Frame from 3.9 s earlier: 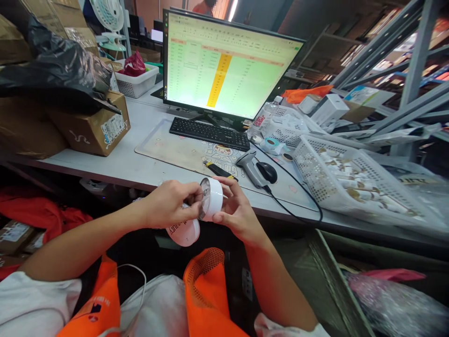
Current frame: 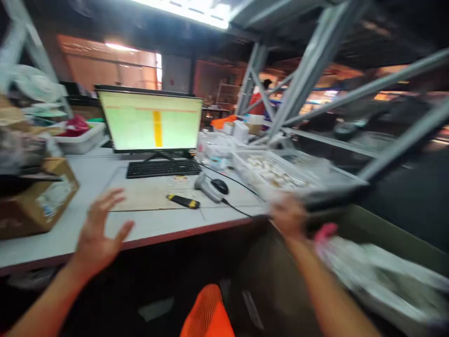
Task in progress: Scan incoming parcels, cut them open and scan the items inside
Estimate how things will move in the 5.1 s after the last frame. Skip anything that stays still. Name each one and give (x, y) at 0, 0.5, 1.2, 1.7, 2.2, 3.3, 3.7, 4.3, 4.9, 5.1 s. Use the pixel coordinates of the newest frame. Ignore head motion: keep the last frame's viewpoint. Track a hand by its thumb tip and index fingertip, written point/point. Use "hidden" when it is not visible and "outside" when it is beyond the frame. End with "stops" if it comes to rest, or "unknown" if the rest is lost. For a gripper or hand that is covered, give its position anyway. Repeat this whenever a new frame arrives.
black plastic mailer: (20, 159) outside (131, 199) (130, 199) (123, 201) (117, 205) (125, 205) (127, 212) stops
gray barcode scanner: (208, 187) (208, 187) (202, 181) (186, 196) (183, 197) (125, 207) (178, 180) (199, 180) stops
left hand: (135, 220)/(129, 195) (27, 187)/(3, 167) (101, 192)/(109, 198) (104, 188)/(97, 183) (128, 197)/(127, 198) (137, 220)/(123, 199) (136, 219)/(125, 201) (135, 242)/(134, 213) (135, 237)/(134, 213) (125, 230)/(133, 214)

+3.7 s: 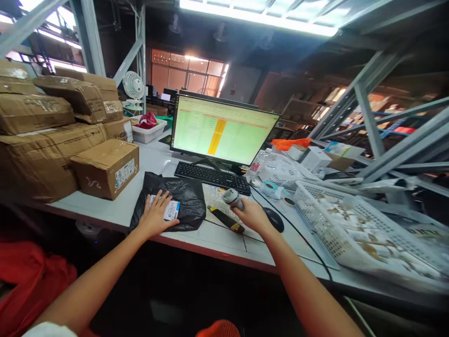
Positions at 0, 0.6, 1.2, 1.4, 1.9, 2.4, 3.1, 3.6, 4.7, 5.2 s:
black plastic mailer: (172, 202) (172, 209) (172, 209) (172, 207) (182, 191) (173, 205) (166, 216) (182, 255) hidden hidden
white and yellow beauty bag: hidden hidden hidden hidden hidden hidden (176, 203) (176, 203) (168, 160) (190, 185)
gray barcode scanner: (234, 199) (260, 219) stops
black and yellow utility knife: (226, 220) (226, 220) (226, 220) (226, 220) (255, 213) (236, 210) (237, 224) stops
left hand: (176, 219)/(172, 197) (170, 240)/(177, 212) (172, 235)/(176, 213) (166, 225)/(176, 213) (161, 183)/(166, 186) (156, 195)/(159, 197) (166, 190)/(164, 187) (159, 181)/(160, 178) (137, 170)/(134, 167) (173, 216)/(170, 207)
right hand: (232, 209)/(235, 208) (234, 193)/(233, 186) (227, 190)/(229, 184) (219, 199)/(220, 195) (246, 214)/(235, 196) (237, 214)/(232, 204) (176, 222)/(177, 223) (213, 265)/(214, 269) unknown

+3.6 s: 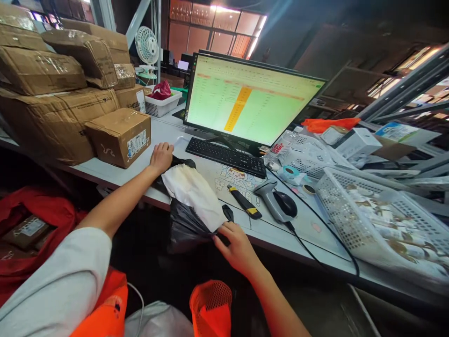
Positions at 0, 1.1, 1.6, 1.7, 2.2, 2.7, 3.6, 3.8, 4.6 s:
white and yellow beauty bag: (194, 193) (179, 129) (199, 157) (196, 181) (195, 183) (197, 172) (191, 179) (190, 184) (186, 190)
gray barcode scanner: (272, 200) (272, 200) (272, 200) (272, 200) (272, 200) (268, 191) (284, 157) (271, 173) (272, 197)
left hand: (171, 154)/(171, 151) (148, 139)/(145, 137) (181, 187)/(179, 178) (185, 206)/(195, 195) (182, 214)/(198, 210) (166, 156)/(163, 156) (163, 160)/(160, 163) (174, 175)/(172, 168) (171, 174)/(167, 168)

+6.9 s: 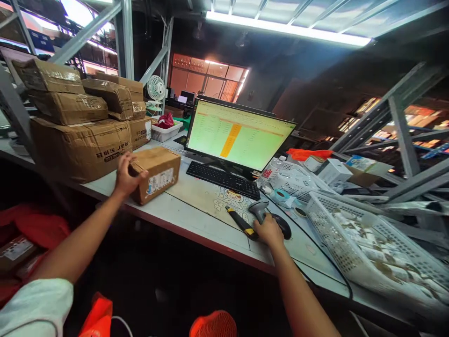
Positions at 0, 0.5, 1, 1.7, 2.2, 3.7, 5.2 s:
gray barcode scanner: (260, 212) (264, 220) (256, 212) (236, 255) (265, 202) (265, 211) (265, 211)
black and yellow utility knife: (241, 224) (241, 224) (241, 224) (241, 224) (241, 224) (240, 214) (261, 233)
small brown cardboard box: (154, 174) (211, 196) (209, 196) (206, 195) (206, 195) (199, 192) (176, 179)
left hand: (147, 170)/(137, 158) (192, 217)/(188, 175) unknown
right hand: (257, 220)/(265, 215) (260, 230)/(260, 230) (253, 225)/(252, 223) (248, 272)/(231, 252) (260, 210)/(265, 212) (237, 221)/(237, 212) (251, 215)/(248, 209)

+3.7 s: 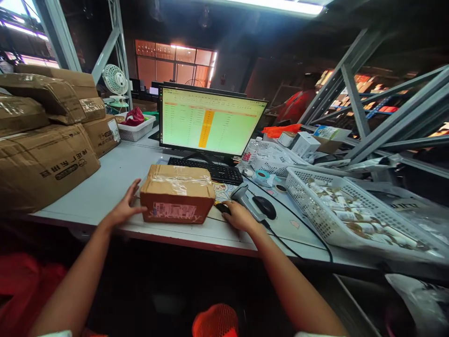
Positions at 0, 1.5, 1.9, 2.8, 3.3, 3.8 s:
black and yellow utility knife: (224, 208) (243, 228) (225, 204) (171, 230) (199, 204) hidden
small brown cardboard box: (178, 194) (144, 187) (141, 193) (157, 188) (158, 191) (159, 192)
left hand: (147, 208)/(140, 180) (135, 204)/(118, 190) (129, 170)/(122, 164) (149, 169)/(145, 162) (146, 169)/(143, 162) (149, 183)/(149, 176)
right hand: (224, 213)/(222, 204) (235, 208)/(232, 199) (214, 194)/(215, 185) (174, 232)/(170, 211) (190, 191)/(189, 182) unknown

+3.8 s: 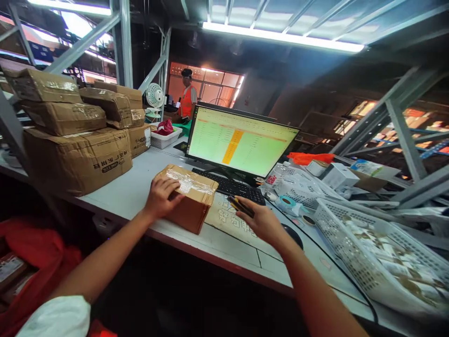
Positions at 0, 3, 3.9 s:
left hand: (180, 188)/(179, 181) (166, 201)/(162, 203) (139, 169)/(149, 171)

